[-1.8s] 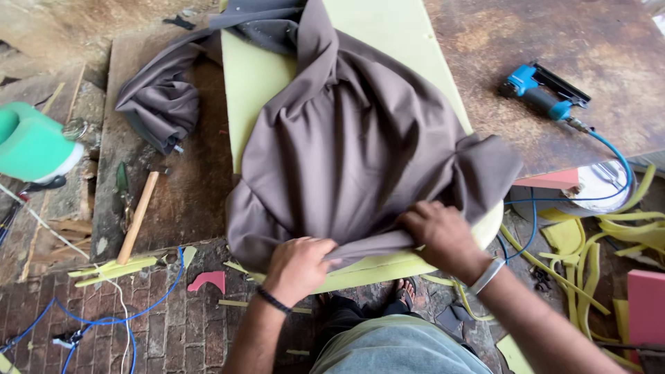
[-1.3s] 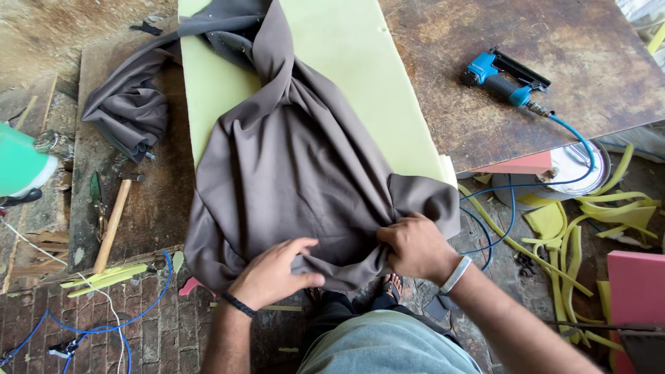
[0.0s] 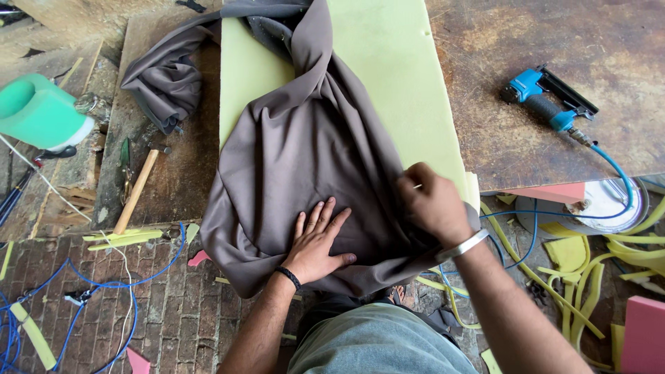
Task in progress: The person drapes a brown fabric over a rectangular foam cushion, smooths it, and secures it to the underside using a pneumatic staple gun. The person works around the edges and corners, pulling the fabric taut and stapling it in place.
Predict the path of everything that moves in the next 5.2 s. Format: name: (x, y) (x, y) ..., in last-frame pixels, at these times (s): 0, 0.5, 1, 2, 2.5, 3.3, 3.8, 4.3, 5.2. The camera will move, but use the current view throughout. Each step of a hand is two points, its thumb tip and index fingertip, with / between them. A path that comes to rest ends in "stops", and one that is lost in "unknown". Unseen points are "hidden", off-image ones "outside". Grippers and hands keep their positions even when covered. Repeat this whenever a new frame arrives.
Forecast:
brown fabric cushion cover: (306, 171) (285, 180) (287, 174) (279, 176) (290, 182) (325, 125) (326, 135) (330, 165) (314, 165)
left hand: (353, 260)/(346, 210) (335, 158)/(336, 132) (227, 99)/(206, 87) (133, 162)/(139, 157) (107, 141)/(118, 136) (224, 135)/(202, 106) (228, 169)/(222, 144) (234, 167)/(226, 164) (196, 180)/(194, 178)
right hand: (400, 186)/(403, 182) (336, 241)/(325, 240) (357, 247)/(349, 247) (390, 213)/(386, 201) (404, 188)/(420, 201) (455, 139)/(469, 129) (248, 105)/(259, 93) (398, 24)/(416, 14) (298, 130)/(292, 107)

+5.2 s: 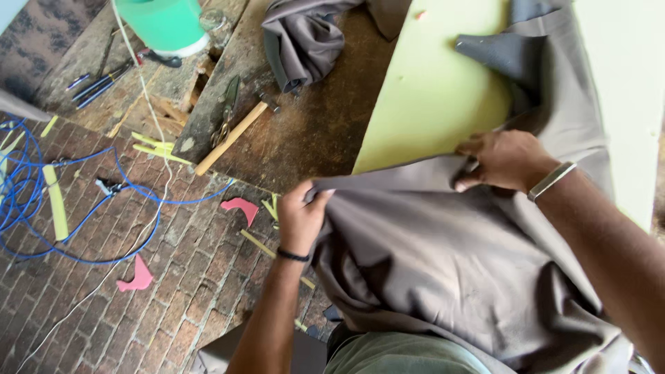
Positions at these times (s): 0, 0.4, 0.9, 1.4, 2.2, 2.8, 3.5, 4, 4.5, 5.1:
brown fabric cushion cover: (468, 234) (486, 218) (492, 234) (487, 227) (518, 141) (492, 177) (496, 238) (558, 276) (516, 245) (510, 217)
left hand: (330, 187)/(325, 181) (314, 206)/(310, 200) (311, 239)/(317, 237) (457, 143)/(460, 88) outside (452, 172)/(448, 131) outside/(480, 359) (482, 343)/(491, 335) (503, 341)/(496, 326) (406, 315)/(412, 304)
right hand: (457, 179)/(457, 149) (597, 72)/(588, 62) (596, 199)/(592, 189) (486, 154)/(492, 131) outside (510, 198)/(528, 169) outside/(550, 373) outside outside/(605, 337) (603, 345)/(572, 310)

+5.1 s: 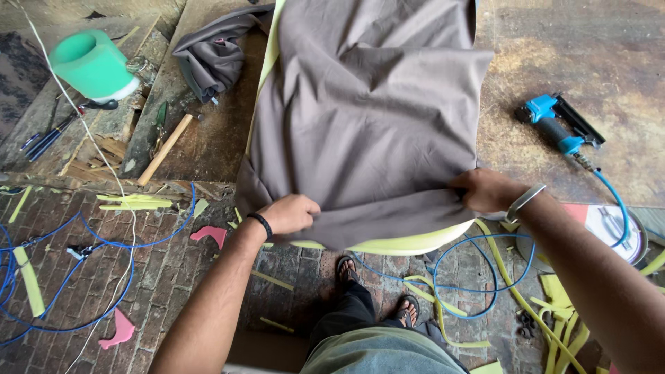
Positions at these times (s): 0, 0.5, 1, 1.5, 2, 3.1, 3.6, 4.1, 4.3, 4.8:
brown fabric cushion cover: (364, 119) (371, 123) (377, 108) (365, 110) (361, 117) (363, 124) (362, 118) stops
left hand: (311, 218)/(319, 212) (283, 75)/(269, 67) (273, 47)/(265, 51) (274, 87)/(258, 73) (394, 215)/(386, 206) (375, 220)/(377, 208) (405, 216)/(394, 204) (407, 217)/(394, 211) (414, 220)/(398, 205) (420, 214)/(413, 211)
right hand: (467, 199)/(444, 184) (458, 82)/(462, 92) (471, 45)/(472, 36) (462, 80)/(483, 61) (460, 202)/(444, 185) (441, 202)/(426, 195) (462, 155)/(447, 149) (456, 141)/(442, 150) (445, 159)/(436, 158) (441, 164)/(431, 171)

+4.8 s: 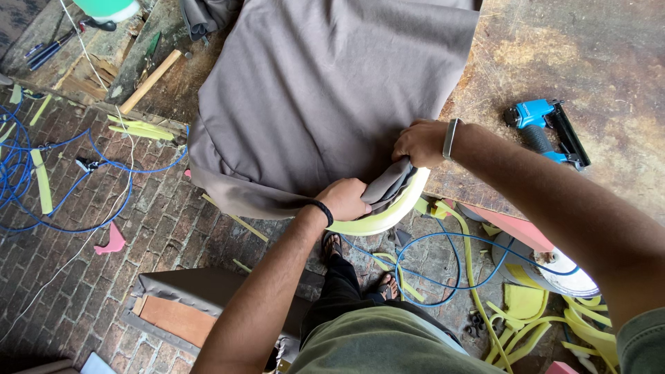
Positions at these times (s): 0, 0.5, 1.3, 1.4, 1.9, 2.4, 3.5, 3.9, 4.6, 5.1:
brown fabric cushion cover: (327, 93) (327, 95) (335, 84) (337, 76) (331, 74) (334, 78) (309, 76) (277, 118) (244, 142) (245, 142)
left hand: (369, 208)/(366, 203) (399, 205)/(386, 192) (392, 203)/(379, 195) (385, 201)/(373, 195) (364, 200)/(354, 190) (362, 212)/(351, 206) (288, 219)/(284, 218) (219, 196)/(228, 213) (218, 178)/(209, 192) (197, 208)/(181, 202)
right hand: (407, 161)/(397, 166) (419, 163)/(402, 168) (418, 155)/(408, 157) (414, 154)/(407, 154) (378, 170)/(366, 166) (392, 177)/(385, 175) (283, 148)/(263, 134) (196, 140)/(174, 126) (155, 130)/(154, 120) (200, 159)/(202, 128)

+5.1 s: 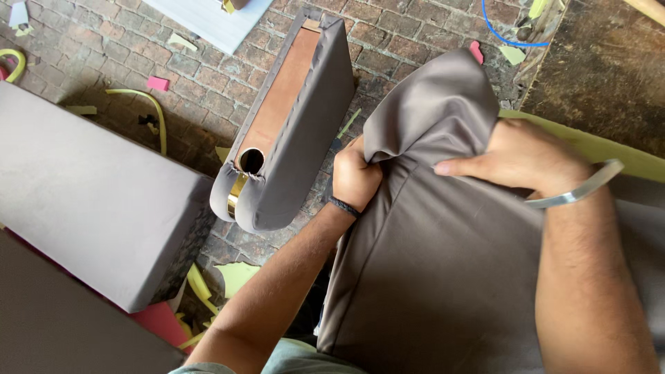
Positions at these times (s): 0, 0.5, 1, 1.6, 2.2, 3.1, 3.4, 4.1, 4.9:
brown fabric cushion cover: (468, 244) (463, 240) (463, 244) (498, 249) (531, 252) outside outside outside outside
left hand: (374, 161)/(383, 141) (381, 152)/(381, 131) (391, 138)/(384, 138) (449, 118)/(442, 115) (463, 127)/(446, 126) (423, 147)/(427, 165) (370, 246)/(364, 245) outside outside
right hand: (446, 172)/(507, 172) (455, 120)/(462, 116) (439, 113)/(457, 104) (442, 112)/(464, 110) (511, 94)/(522, 114) (327, 293)/(342, 269) (319, 311)/(359, 280) outside outside

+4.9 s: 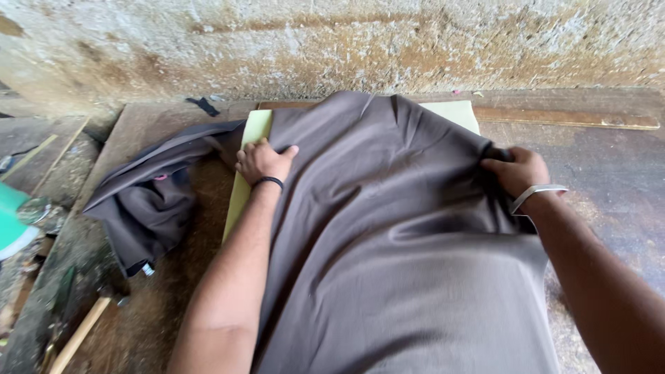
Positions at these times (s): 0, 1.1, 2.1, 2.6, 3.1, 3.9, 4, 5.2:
brown fabric cushion cover: (400, 249) (379, 208) (378, 213) (347, 222) (336, 245) (338, 227) (342, 224) (331, 216)
blue pneumatic staple gun: hidden hidden hidden hidden (628, 326) (545, 216) (546, 197) (537, 213)
left hand: (294, 151)/(266, 144) (248, 111)/(232, 109) (242, 109)/(230, 106) (492, 181)/(475, 145) (456, 159)/(442, 130) (450, 154)/(432, 125) (448, 150)/(429, 120) (440, 126)/(426, 121)
right hand: (483, 163)/(495, 156) (491, 56)/(496, 53) (476, 96)/(487, 103) (462, 94)/(473, 102) (570, 285)/(578, 278) (507, 197)/(502, 187) (470, 126)/(448, 146) (515, 225)/(531, 219)

